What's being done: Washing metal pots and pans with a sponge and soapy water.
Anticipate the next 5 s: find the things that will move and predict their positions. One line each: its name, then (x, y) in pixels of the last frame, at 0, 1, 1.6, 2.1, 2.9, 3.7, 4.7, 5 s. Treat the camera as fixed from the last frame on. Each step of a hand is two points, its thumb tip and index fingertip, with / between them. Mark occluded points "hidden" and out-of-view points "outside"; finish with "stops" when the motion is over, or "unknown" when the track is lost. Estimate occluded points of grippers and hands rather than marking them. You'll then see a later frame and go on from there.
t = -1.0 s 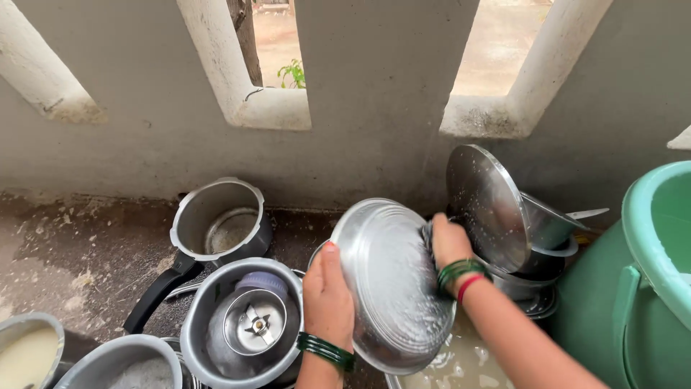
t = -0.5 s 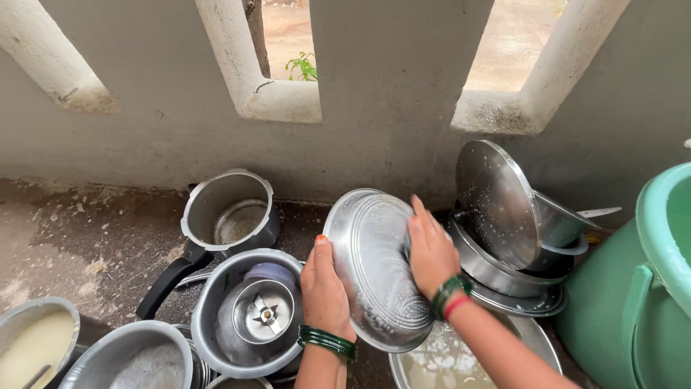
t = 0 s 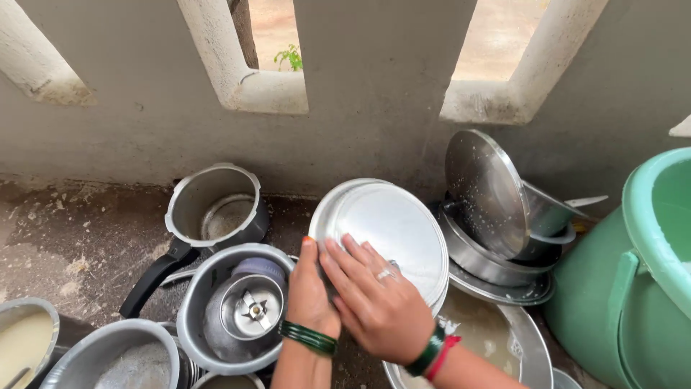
shallow round steel pan: (382, 249) (379, 290) (371, 296) (394, 294) (392, 298) (405, 269) (405, 343) (372, 326)
dark scouring sponge: (408, 258) (417, 300) (395, 334) (411, 285) (398, 296) (375, 279) hidden hidden
left hand: (306, 237)/(333, 228) (326, 286)/(330, 251) (328, 257)/(330, 245) (351, 253)/(356, 234) (355, 257)/(362, 238) (324, 264)/(339, 254) (376, 252)/(405, 256) (385, 259)/(391, 251)
right hand: (344, 292)/(335, 248) (414, 287)/(402, 268) (406, 357)/(394, 308) (412, 312)/(410, 262) (395, 324)/(393, 268) (360, 329)/(335, 278) (387, 384)/(351, 329) (388, 317)/(357, 278)

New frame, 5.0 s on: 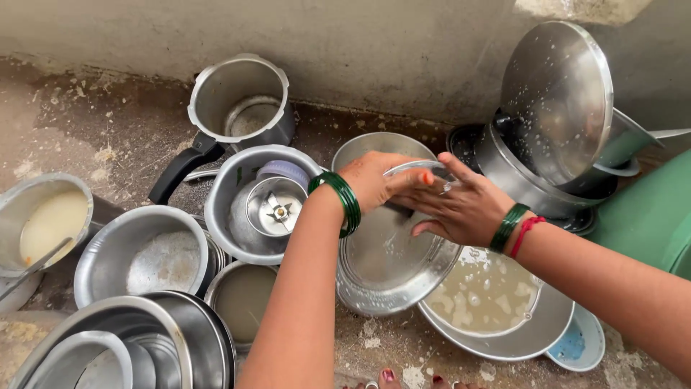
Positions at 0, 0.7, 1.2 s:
shallow round steel pan: (397, 242) (408, 177) (430, 211)
dark scouring sponge: hidden (413, 253) (401, 230)
left hand: (423, 171)/(427, 168) (366, 152)/(366, 124) (395, 145)/(390, 154)
right hand: (414, 238)/(386, 193) (440, 264)/(420, 224) (391, 288)/(374, 236)

